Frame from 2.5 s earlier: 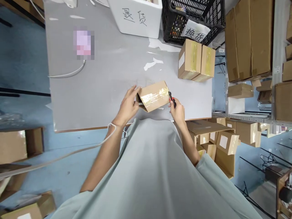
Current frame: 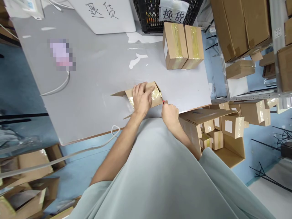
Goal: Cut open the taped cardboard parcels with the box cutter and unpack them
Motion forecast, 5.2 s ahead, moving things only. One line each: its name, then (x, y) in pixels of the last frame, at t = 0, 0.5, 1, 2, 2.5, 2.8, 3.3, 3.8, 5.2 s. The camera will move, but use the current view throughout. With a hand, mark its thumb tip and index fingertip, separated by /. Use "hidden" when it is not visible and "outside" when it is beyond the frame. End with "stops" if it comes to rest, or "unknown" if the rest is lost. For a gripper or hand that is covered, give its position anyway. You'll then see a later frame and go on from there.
taped cardboard box: (145, 96) (145, 97) (146, 98) (144, 97) (149, 91) (128, 95) (127, 102) (129, 102) (123, 107)
red and black box cutter: (163, 102) (164, 100) (166, 103) (165, 93) (174, 101) stops
colorful printed booklet: hidden hidden hidden hidden hidden (86, 104) (86, 104) (101, 101) (94, 103)
left hand: (151, 91)/(154, 87) (151, 91)/(154, 87) (152, 92)/(155, 88) (123, 109)/(121, 107) (136, 111)/(139, 111) (124, 114)/(132, 111) (127, 112)/(130, 109) (119, 107)/(113, 103) (105, 108)/(108, 105)
right hand: (166, 107)/(165, 106) (165, 103)/(164, 101) (166, 107)/(165, 107) (158, 92)/(162, 84) (165, 88)/(165, 85) (150, 95)/(151, 96) (141, 101)/(139, 101) (139, 109)/(135, 105) (130, 96)/(114, 92)

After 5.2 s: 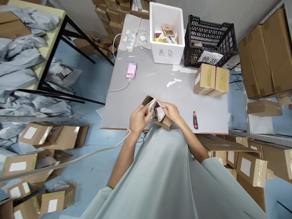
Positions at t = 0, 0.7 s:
taped cardboard box: (158, 114) (166, 110)
colorful printed booklet: (152, 108) (143, 94)
left hand: (148, 111)/(151, 109) (131, 102)/(131, 100)
right hand: (165, 107)/(156, 102) (158, 114)/(153, 111)

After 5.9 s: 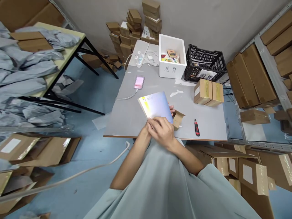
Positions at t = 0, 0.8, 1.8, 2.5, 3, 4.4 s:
taped cardboard box: (176, 119) (176, 119) (167, 117) (110, 135) (16, 188) outside
colorful printed booklet: (156, 108) (171, 95) (168, 53) stops
right hand: (149, 123)/(145, 120) (178, 92)/(179, 90) (178, 123)/(177, 123) (116, 133)/(121, 127) outside/(7, 176) outside

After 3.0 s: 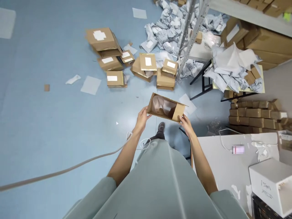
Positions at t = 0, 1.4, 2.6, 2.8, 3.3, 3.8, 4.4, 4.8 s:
taped cardboard box: (166, 108) (166, 70) (164, 79) (164, 79) hidden hidden hidden hidden
left hand: (147, 108)/(151, 106) (152, 51)/(154, 51) (166, 63)/(165, 63) (183, 75)/(181, 76) (207, 180)/(204, 171) outside outside outside
right hand: (179, 117)/(179, 112) (175, 60)/(176, 61) (170, 67)/(170, 70) (182, 85)/(181, 87) (199, 194)/(196, 185) outside outside outside

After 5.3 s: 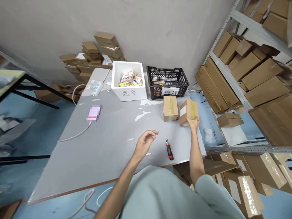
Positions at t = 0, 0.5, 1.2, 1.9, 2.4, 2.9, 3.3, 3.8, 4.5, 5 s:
taped cardboard box with white label: (189, 113) (166, 127) (124, 154) (123, 150) (124, 149) (123, 148) (123, 147) (125, 147) (122, 150) (134, 147)
left hand: (156, 135)/(154, 137) (111, 143)/(114, 138) (108, 174)/(109, 156) (111, 153)/(113, 151) (103, 162)/(109, 161) (103, 155)/(107, 151) (104, 151)/(107, 149) (116, 161)/(114, 151) (107, 157)/(108, 154) (136, 157)/(133, 151)

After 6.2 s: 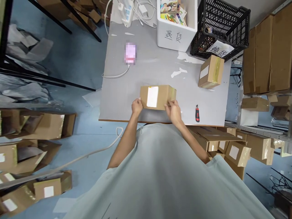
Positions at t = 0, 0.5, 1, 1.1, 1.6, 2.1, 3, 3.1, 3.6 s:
red and black box cutter: (198, 114) (198, 114) (198, 114) (198, 114) (198, 114) (198, 114) (198, 114) (198, 114) (197, 104)
taped cardboard box with white label: (157, 97) (141, 96) (165, 99) (165, 99) (173, 102) (186, 93) (186, 93) (186, 93) (167, 95)
taped cardboard box with white label: (211, 72) (211, 72) (211, 72) (211, 72) (211, 72) (211, 72) (221, 77) stops
right hand: (165, 104)/(165, 102) (140, 108)/(136, 104) (180, 107)/(180, 104) (178, 107)/(180, 104) (180, 102)/(179, 98) (197, 84)/(208, 81) (208, 89)/(220, 86) (201, 98)/(211, 95) (194, 106)/(195, 104)

